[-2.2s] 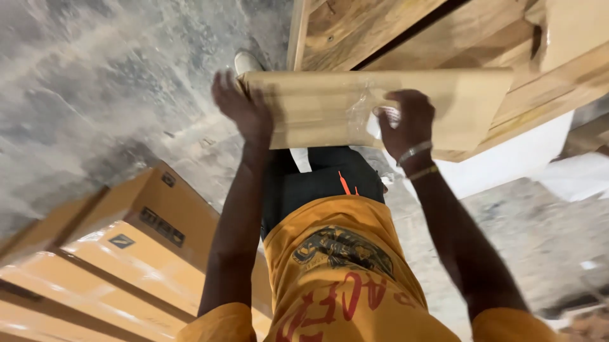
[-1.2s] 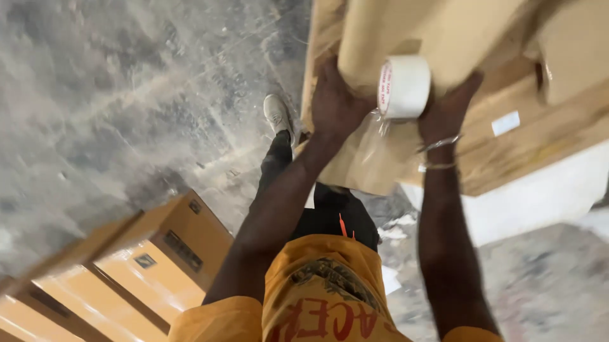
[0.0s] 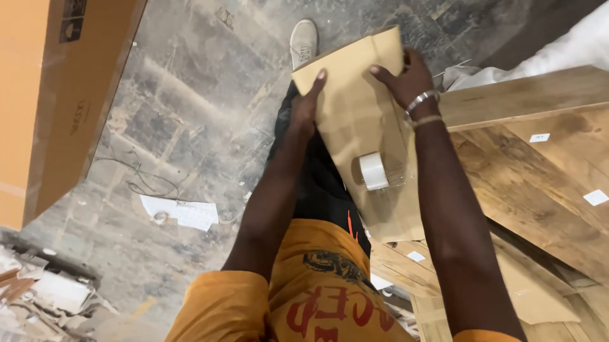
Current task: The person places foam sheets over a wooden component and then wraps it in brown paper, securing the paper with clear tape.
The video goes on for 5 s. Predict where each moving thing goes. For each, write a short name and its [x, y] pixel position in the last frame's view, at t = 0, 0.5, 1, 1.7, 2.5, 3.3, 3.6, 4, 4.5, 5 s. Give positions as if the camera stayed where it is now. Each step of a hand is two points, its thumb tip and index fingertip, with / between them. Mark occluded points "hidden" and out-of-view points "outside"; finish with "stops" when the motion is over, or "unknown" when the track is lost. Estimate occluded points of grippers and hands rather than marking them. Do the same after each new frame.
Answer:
brown paper-wrapped package: [369, 143] [374, 127] [375, 128] [377, 137] [378, 141] [382, 145] [384, 141] [380, 145] [373, 144] [388, 140]
roll of clear tape: [373, 171] [385, 166] [387, 165] [383, 175] [384, 180] [389, 180] [390, 175] [383, 172] [392, 168] [400, 166]
left hand: [324, 77]/[327, 83] [341, 70]/[326, 72] [341, 70]/[325, 67] [338, 80]/[321, 59] [338, 89]/[349, 85] [345, 121]/[335, 75] [343, 127]/[339, 82] [345, 122]/[349, 98] [345, 96]/[338, 104] [351, 99]/[338, 99]
right hand: [372, 72]/[400, 56] [371, 58]/[400, 36] [383, 62]/[380, 44] [377, 71]/[401, 49] [373, 85]/[381, 68] [374, 86]/[373, 75] [375, 83]/[369, 76] [391, 92]/[383, 83] [374, 76]/[378, 80] [366, 90]/[378, 51]

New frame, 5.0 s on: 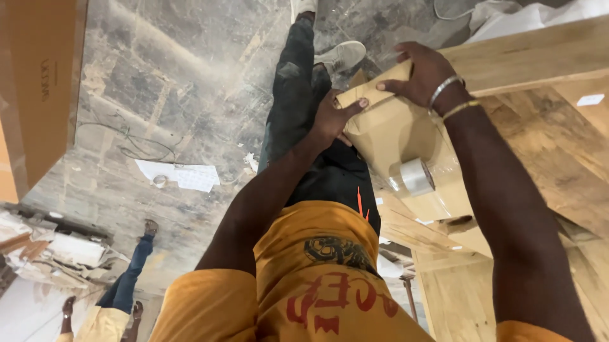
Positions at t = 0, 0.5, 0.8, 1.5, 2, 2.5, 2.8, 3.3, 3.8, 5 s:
brown paper-wrapped package: [404, 147] [398, 139] [397, 137] [387, 165] [391, 159] [337, 182] [326, 176] [318, 157] [320, 151] [441, 186]
roll of clear tape: [416, 177] [413, 169] [405, 167] [382, 69] [378, 97] [298, 105] [330, 109] [399, 141] [407, 180] [515, 260]
left hand: [365, 100]/[350, 96] [364, 92]/[344, 93] [369, 100]/[343, 95] [378, 125]/[361, 110] [368, 143]/[350, 125] [289, 184]/[269, 149] [246, 193]/[224, 158] [180, 125]/[171, 95] [201, 92]/[195, 60] [376, 145]/[352, 151]
right hand: [383, 90]/[400, 45] [387, 83]/[403, 54] [396, 166]/[424, 142] [374, 67]/[374, 59] [376, 82]/[371, 82] [303, 97]/[299, 79] [330, 112]/[320, 96] [399, 143]/[395, 139] [405, 188]/[404, 184] [530, 275]/[529, 261]

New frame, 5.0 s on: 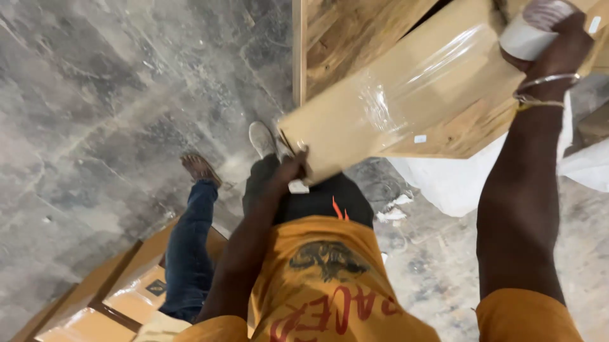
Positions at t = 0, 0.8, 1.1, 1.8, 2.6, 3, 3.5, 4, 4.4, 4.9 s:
brown paper-wrapped package: [390, 95] [399, 78] [387, 91] [386, 89] [425, 73] [440, 101] [419, 106] [414, 91] [408, 79] [385, 33]
roll of clear tape: [536, 30] outside [448, 53] [391, 194] hidden hidden hidden [387, 231] [385, 205] [403, 182]
left hand: [304, 150]/[303, 169] [424, 102]/[426, 81] [428, 69]/[424, 55] [410, 67]/[415, 61] [403, 126]/[421, 94] [406, 193]/[407, 191] [386, 191]/[388, 193] [385, 188]/[383, 185] [382, 188]/[395, 183] [373, 99]/[355, 86]
right hand: [571, 14]/[555, 5] outside unknown

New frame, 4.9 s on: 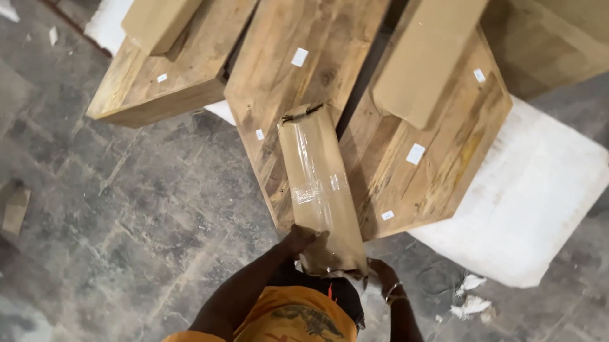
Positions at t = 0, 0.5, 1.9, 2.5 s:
brown paper-wrapped package: [320, 190] [314, 167] [368, 99] [368, 99]
roll of clear tape: [362, 293] [310, 248] hidden [409, 272]
left hand: [317, 234]/[309, 231] [283, 187]/[296, 197] [304, 171]/[291, 156] [275, 273]/[271, 278]
right hand: [372, 261]/[366, 259] [292, 254]/[310, 236] outside [408, 265]/[403, 260]

